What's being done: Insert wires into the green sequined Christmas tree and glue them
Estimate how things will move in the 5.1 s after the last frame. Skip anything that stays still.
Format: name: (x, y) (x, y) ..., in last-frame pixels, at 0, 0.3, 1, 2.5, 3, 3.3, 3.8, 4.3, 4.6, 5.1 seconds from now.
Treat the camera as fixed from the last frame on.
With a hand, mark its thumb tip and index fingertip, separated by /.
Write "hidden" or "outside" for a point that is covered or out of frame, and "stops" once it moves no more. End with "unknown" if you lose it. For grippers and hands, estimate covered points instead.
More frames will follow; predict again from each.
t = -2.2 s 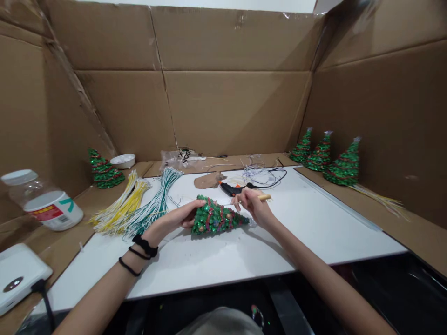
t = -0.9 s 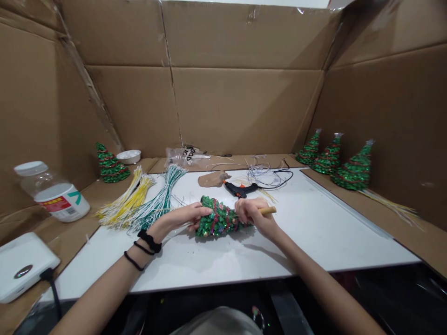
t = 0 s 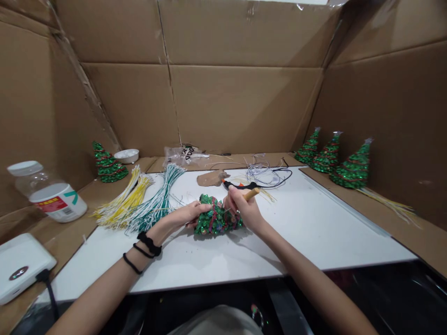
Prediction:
green sequined Christmas tree: (216, 218) (216, 218) (216, 217) (216, 218) (216, 217) (216, 216) (216, 208) (217, 212) (219, 211) (219, 203)
wooden-handled awl: (247, 196) (248, 198) (251, 199) (251, 203) (251, 204) (268, 198) (232, 199) (239, 192) (240, 193) (248, 190)
left hand: (213, 207)/(204, 220) (214, 205)/(202, 221) (216, 208)/(206, 216) (216, 208)/(202, 212) (214, 206)/(200, 214) (214, 203)/(199, 216) (197, 189)/(187, 204) (192, 192)/(191, 210) (206, 213)/(205, 219) (211, 212)/(210, 207)
right hand: (230, 187)/(236, 212) (231, 189)/(237, 213) (234, 189)/(240, 215) (233, 193)/(240, 217) (233, 194)/(239, 216) (252, 184)/(249, 206) (224, 191)/(222, 194) (232, 186)/(230, 191) (229, 186)/(227, 194) (241, 177)/(233, 184)

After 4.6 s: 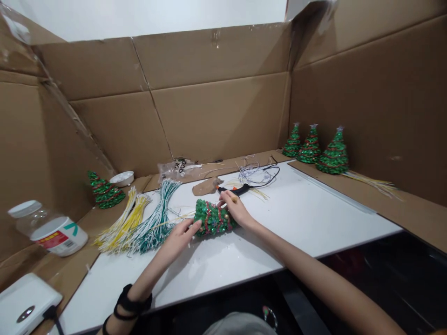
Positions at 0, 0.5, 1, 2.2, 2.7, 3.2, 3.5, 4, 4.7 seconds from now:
green sequined Christmas tree: (214, 219) (212, 211) (212, 210) (212, 212) (211, 215) stops
wooden-handled awl: (233, 198) (238, 194) (249, 184) hidden hidden hidden hidden hidden hidden
yellow and white LED wire: hidden hidden hidden hidden hidden (219, 149) (180, 136) (183, 146) (177, 143)
left hand: (202, 222)/(203, 228) (207, 221)/(206, 216) (204, 215)/(203, 212) (201, 217)/(201, 211) (197, 217)/(199, 212) (173, 163)/(179, 163) (174, 118)/(188, 117) (190, 131)/(189, 151) (181, 133)/(182, 153)
right hand: (221, 193)/(221, 201) (229, 183)/(224, 190) (241, 177)/(241, 183) (237, 182)/(231, 181) (235, 178)/(235, 178) (222, 137)/(222, 140) (176, 119)/(179, 124) (181, 132)/(188, 135) (181, 127)/(185, 135)

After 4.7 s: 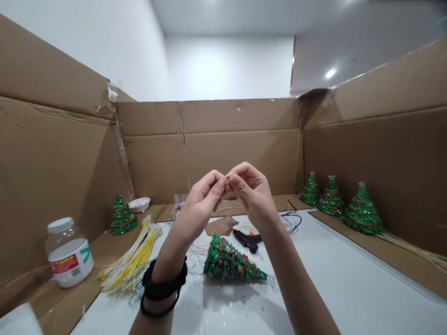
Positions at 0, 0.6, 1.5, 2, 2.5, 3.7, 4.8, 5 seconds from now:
yellow and white LED wire: (225, 188) (229, 189) (224, 187) (226, 185) (266, 175) (278, 173) (273, 194) (241, 197)
left hand: (230, 181)/(226, 196) (231, 185)/(232, 195) (228, 185)/(226, 196) (229, 186)/(228, 196) (243, 189)/(241, 197) (250, 194)/(247, 202) (238, 193)/(240, 199) (239, 202)/(237, 209)
right hand: (233, 177)/(231, 182) (230, 176)/(232, 187) (232, 178)/(230, 190) (230, 181)/(232, 192) (304, 153)/(301, 166) (318, 148)/(317, 150) (366, 165)/(382, 128) (248, 201)/(244, 202)

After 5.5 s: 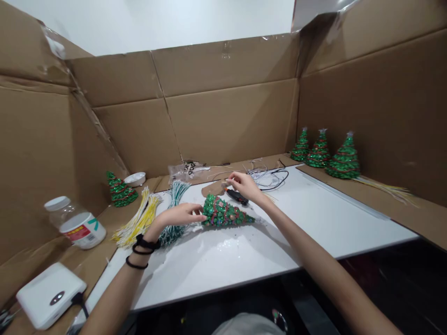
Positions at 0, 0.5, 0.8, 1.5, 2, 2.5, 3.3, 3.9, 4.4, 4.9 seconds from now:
green sequined Christmas tree: (224, 213) (221, 211) (222, 209) (220, 205) (214, 205) (213, 205) (215, 207) stops
yellow and white LED wire: (223, 182) (223, 187) (223, 187) (222, 190) (227, 194) (225, 195) (226, 191) (225, 193) (225, 194) (234, 207)
left hand: (206, 217)/(203, 220) (212, 201)/(210, 210) (211, 199)/(211, 207) (208, 197)/(209, 205) (203, 193)/(205, 201) (203, 193)/(201, 205) (199, 204)/(205, 208) (200, 192)/(215, 206) (202, 189)/(213, 210) (204, 190)/(219, 205)
right hand: (229, 180)/(230, 184) (231, 182)/(232, 185) (231, 180)/(231, 183) (227, 190)/(227, 194) (232, 201)/(232, 204) (231, 202)/(232, 206) (236, 204)/(228, 202) (234, 203)/(225, 200) (238, 203)/(226, 198) (241, 205)/(229, 199)

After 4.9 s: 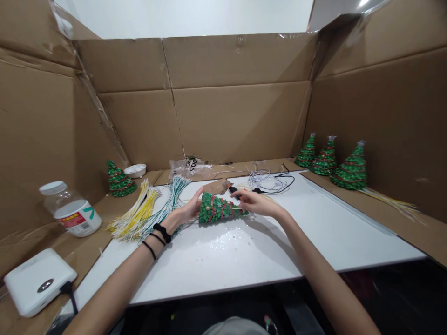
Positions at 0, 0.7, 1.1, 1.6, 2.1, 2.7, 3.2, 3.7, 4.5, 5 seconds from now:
black hot glue gun: (237, 192) (237, 192) (237, 192) (237, 192) (237, 192) (237, 192) (237, 192) (240, 193) (263, 178) (255, 220)
left hand: (205, 188)/(219, 204) (202, 190)/(211, 209) (191, 192)/(199, 207) (181, 194)/(186, 204) (202, 211)/(201, 213) (208, 209)/(211, 213) unknown
right hand: (243, 206)/(231, 199) (235, 207)/(226, 204) (237, 207)/(227, 204) (236, 202)/(243, 214) (236, 206)/(246, 215) (237, 202)/(239, 208) (238, 200)/(235, 205) (252, 194)/(242, 186) (257, 185)/(260, 183) (256, 220)/(262, 221)

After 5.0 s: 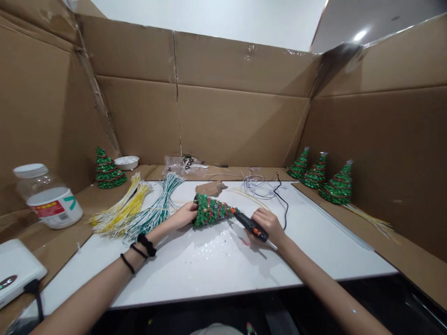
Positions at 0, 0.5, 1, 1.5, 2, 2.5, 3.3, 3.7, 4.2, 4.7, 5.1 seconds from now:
black hot glue gun: (251, 225) (252, 225) (252, 225) (252, 225) (253, 225) (270, 202) (228, 189) (234, 193) stops
right hand: (249, 225)/(254, 227) (249, 225)/(257, 229) (250, 225)/(258, 230) (251, 225)/(258, 229) (251, 224)/(258, 229) (263, 207)/(270, 210) (234, 195)/(228, 189) (240, 190)/(238, 194) (233, 203)/(238, 210) (229, 203)/(234, 210) (228, 203)/(233, 211)

